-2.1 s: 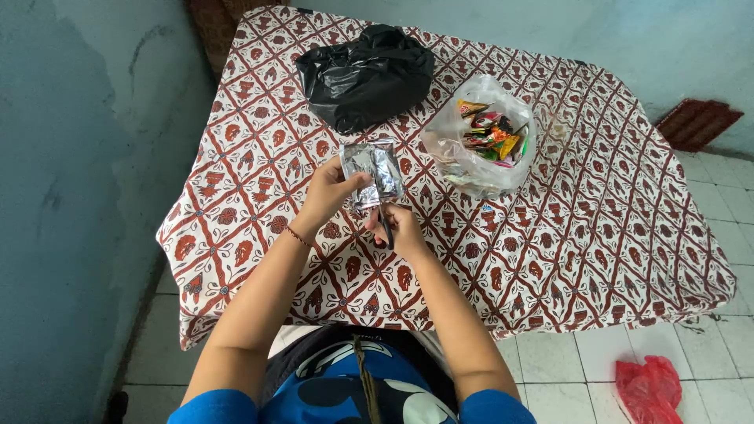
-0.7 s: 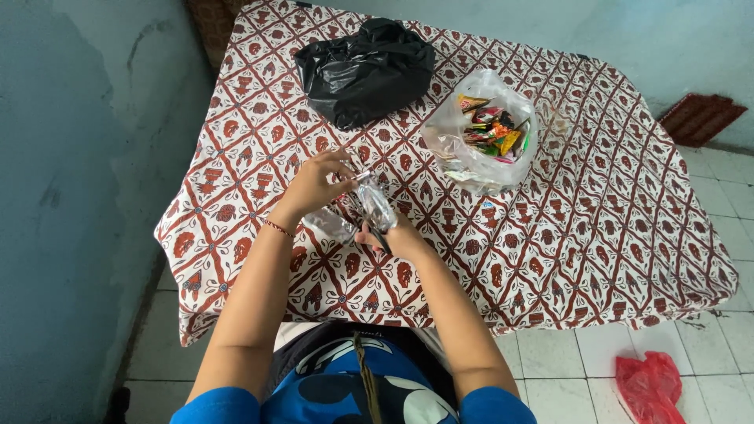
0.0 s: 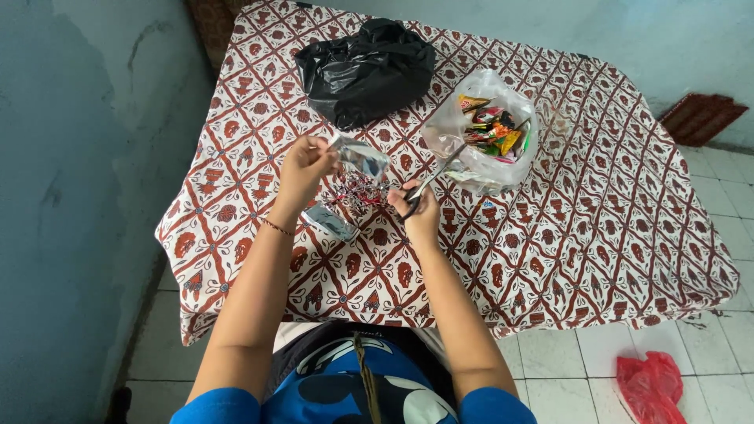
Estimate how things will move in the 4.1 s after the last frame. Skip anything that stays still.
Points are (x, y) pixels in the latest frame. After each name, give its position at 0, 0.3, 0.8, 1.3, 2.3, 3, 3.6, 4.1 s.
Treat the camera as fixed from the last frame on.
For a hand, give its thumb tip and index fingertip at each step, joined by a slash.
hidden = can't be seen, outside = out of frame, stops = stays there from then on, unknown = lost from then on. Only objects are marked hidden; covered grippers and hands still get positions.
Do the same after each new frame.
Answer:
black-handled scissors: (425, 185) (426, 184) (410, 186) (405, 187) (387, 202) stops
silver foil wrapper piece: (359, 155) (372, 178) (363, 183) (364, 173) (361, 157) stops
left hand: (334, 155)/(328, 150) (354, 175)/(351, 167) (364, 184)/(364, 173) (356, 170)/(354, 161) (356, 162)/(343, 147) stops
right hand: (386, 194)/(404, 190) (391, 196)/(406, 192) (377, 205)/(391, 193) (375, 204)/(386, 194) (370, 221)/(370, 208) (368, 220)/(371, 211) (366, 218)/(368, 210) (368, 213)/(372, 210)

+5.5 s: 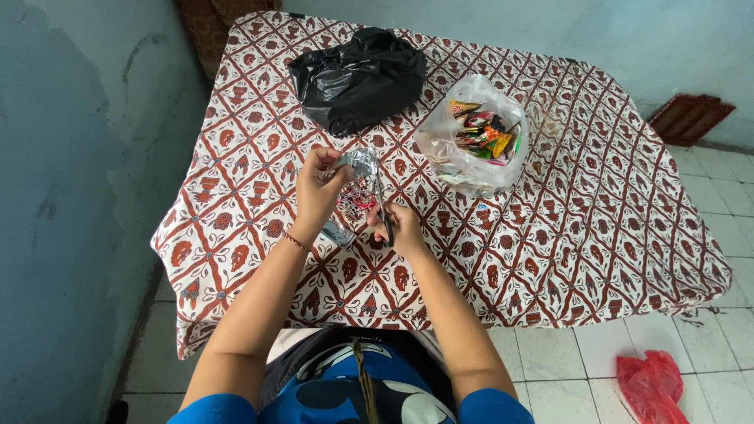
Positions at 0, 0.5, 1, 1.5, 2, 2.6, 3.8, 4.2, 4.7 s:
left hand: (348, 167)/(336, 155) (351, 169)/(340, 154) (346, 166)/(334, 153) (354, 171)/(345, 158) stops

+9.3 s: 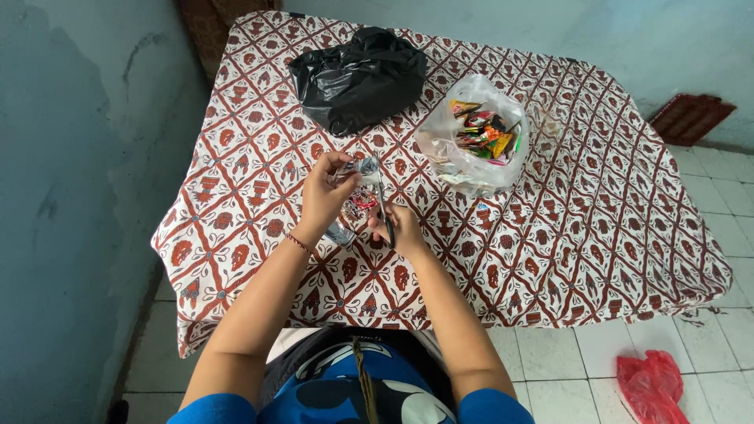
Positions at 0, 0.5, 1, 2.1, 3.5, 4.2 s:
black-handled scissors: (383, 208) (385, 204) (406, 193) (386, 204) (376, 211) (376, 209)
silver foil wrapper piece: (360, 170) (359, 168) (367, 198) (349, 158) stops
left hand: (359, 178)/(349, 160) (357, 178)/(349, 159) (365, 202)/(370, 177) (362, 182)/(359, 156) (362, 183)/(361, 154) (359, 179)/(352, 143)
right hand: (362, 219)/(367, 220) (366, 216)/(373, 218) (380, 201)/(387, 198) (357, 218)/(370, 214) (358, 233)/(365, 227) (360, 230)/(365, 224)

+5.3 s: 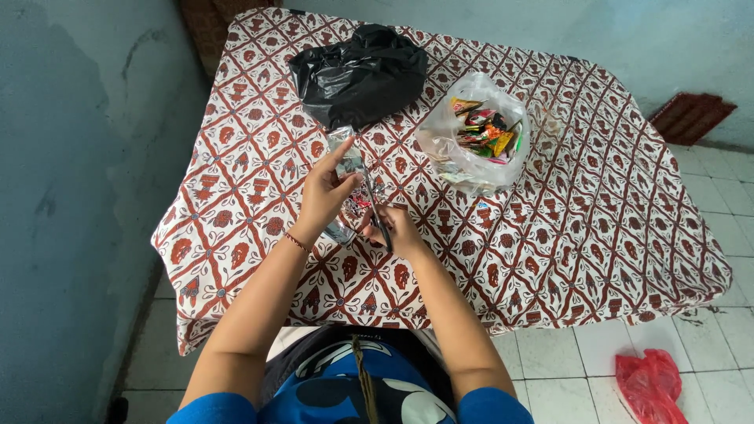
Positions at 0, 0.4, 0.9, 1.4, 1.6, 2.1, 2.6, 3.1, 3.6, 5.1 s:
silver foil wrapper piece: (345, 152) (345, 152) (352, 156) (358, 162) (360, 162) (354, 159) (359, 162) (359, 161) (363, 167) (351, 157)
left hand: (360, 177)/(351, 138) (360, 176)/(350, 137) (367, 182)/(357, 143) (370, 188)/(364, 149) (371, 189)/(365, 150) (365, 183)/(357, 142) (368, 189)/(362, 146) (370, 189)/(361, 146) (377, 192)/(368, 150) (363, 183)/(353, 139)

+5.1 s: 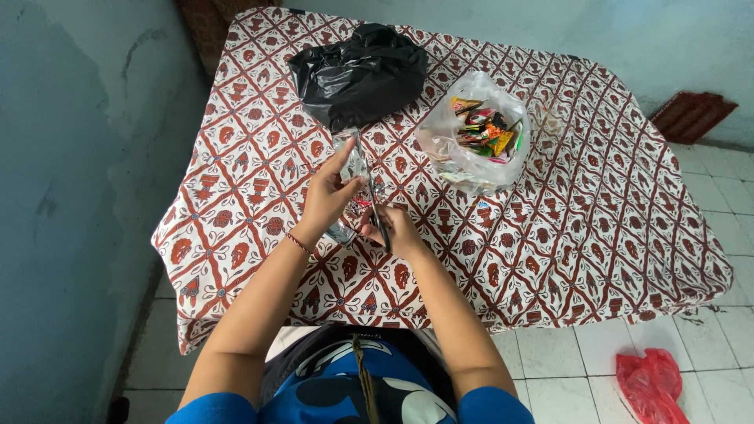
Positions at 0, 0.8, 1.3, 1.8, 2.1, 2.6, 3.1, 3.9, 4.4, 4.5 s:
black-handled scissors: (376, 210) (386, 203) (388, 200) (410, 189) (397, 197) (374, 210) stops
silver foil wrapper piece: (351, 157) (352, 157) (341, 164) (365, 183) (353, 170) (348, 161) (353, 168) stops
left hand: (363, 183)/(353, 139) (352, 172)/(352, 140) (352, 162)/(344, 163) (366, 187)/(364, 175) (348, 171)/(338, 167) (347, 167)/(326, 168) (370, 180)/(353, 167) (360, 175)/(346, 170) (365, 179)/(350, 174) (366, 177)/(352, 174)
right hand: (357, 231)/(361, 226) (362, 219)/(367, 213) (364, 214)/(373, 203) (378, 202)/(392, 192) (367, 204)/(378, 194) (359, 226)/(367, 229) (358, 221)/(362, 213) stops

